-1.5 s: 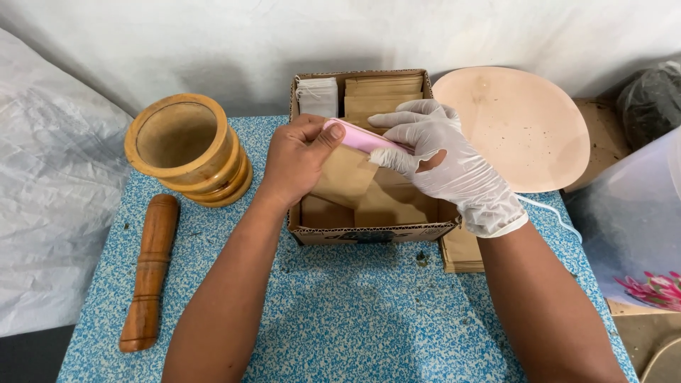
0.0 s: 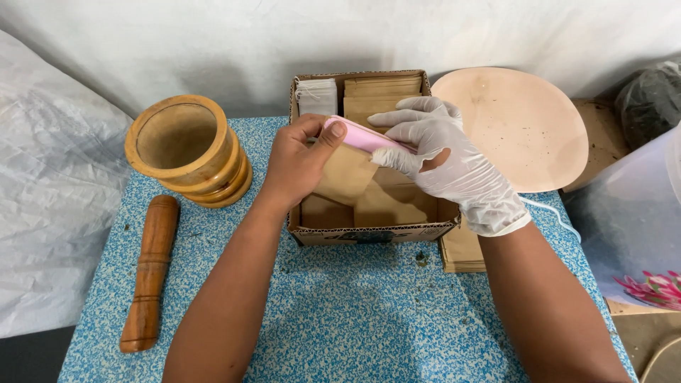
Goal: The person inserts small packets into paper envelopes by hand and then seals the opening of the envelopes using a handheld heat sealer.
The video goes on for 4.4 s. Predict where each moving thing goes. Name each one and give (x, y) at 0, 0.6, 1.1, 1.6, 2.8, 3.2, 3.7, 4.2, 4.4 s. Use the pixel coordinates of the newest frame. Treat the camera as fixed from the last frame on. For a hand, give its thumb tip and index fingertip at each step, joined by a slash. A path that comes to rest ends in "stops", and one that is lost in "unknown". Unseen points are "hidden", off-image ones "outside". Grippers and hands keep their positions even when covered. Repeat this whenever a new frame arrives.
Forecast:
pink handheld heat sealer: (384, 144) (396, 133) (379, 150) (383, 151) (499, 149) (604, 222) (582, 255) (568, 249) (570, 252)
brown paper envelope: (347, 171) (355, 157) (347, 177) (349, 181) (356, 189) stops
left hand: (345, 124)/(347, 129) (357, 151)/(352, 133) (353, 142)/(338, 112) (351, 139)/(337, 116) (420, 144)/(437, 90) (540, 193)/(563, 170) (535, 219)/(548, 215) (502, 195)/(523, 187) (458, 173)/(486, 137)
right hand: (370, 157)/(384, 149) (386, 146)/(395, 140) (365, 160)/(385, 155) (369, 165)/(393, 155) (464, 170)/(487, 117) (563, 233)/(600, 197) (556, 268)/(583, 260) (542, 241)/(574, 235) (501, 214)/(524, 184)

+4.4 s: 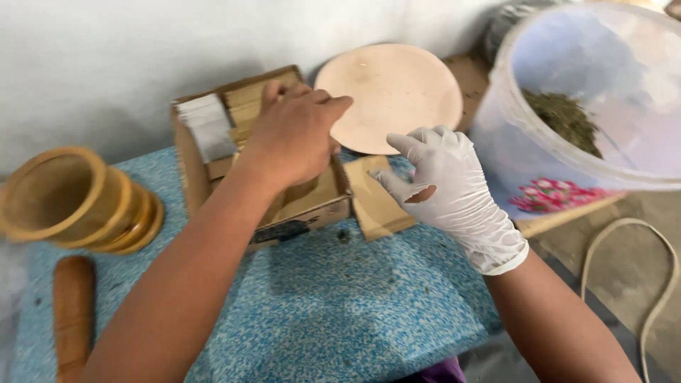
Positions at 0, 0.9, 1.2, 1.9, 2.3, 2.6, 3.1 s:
brown paper envelope: (253, 190) (248, 188) (254, 189) (274, 186) (285, 193) (285, 199) (280, 200)
left hand: (332, 149)/(346, 111) (237, 203)/(221, 174) (232, 195)/(226, 184) (271, 176)/(269, 164) (275, 197)/(269, 178) (274, 199)/(272, 190) (227, 170)/(221, 159)
right hand: (379, 175)/(391, 142) (261, 182)/(243, 153) (262, 176)/(245, 150) (298, 162)/(279, 135) (309, 180)/(291, 156) (308, 186)/(302, 173) (264, 179)/(263, 152)

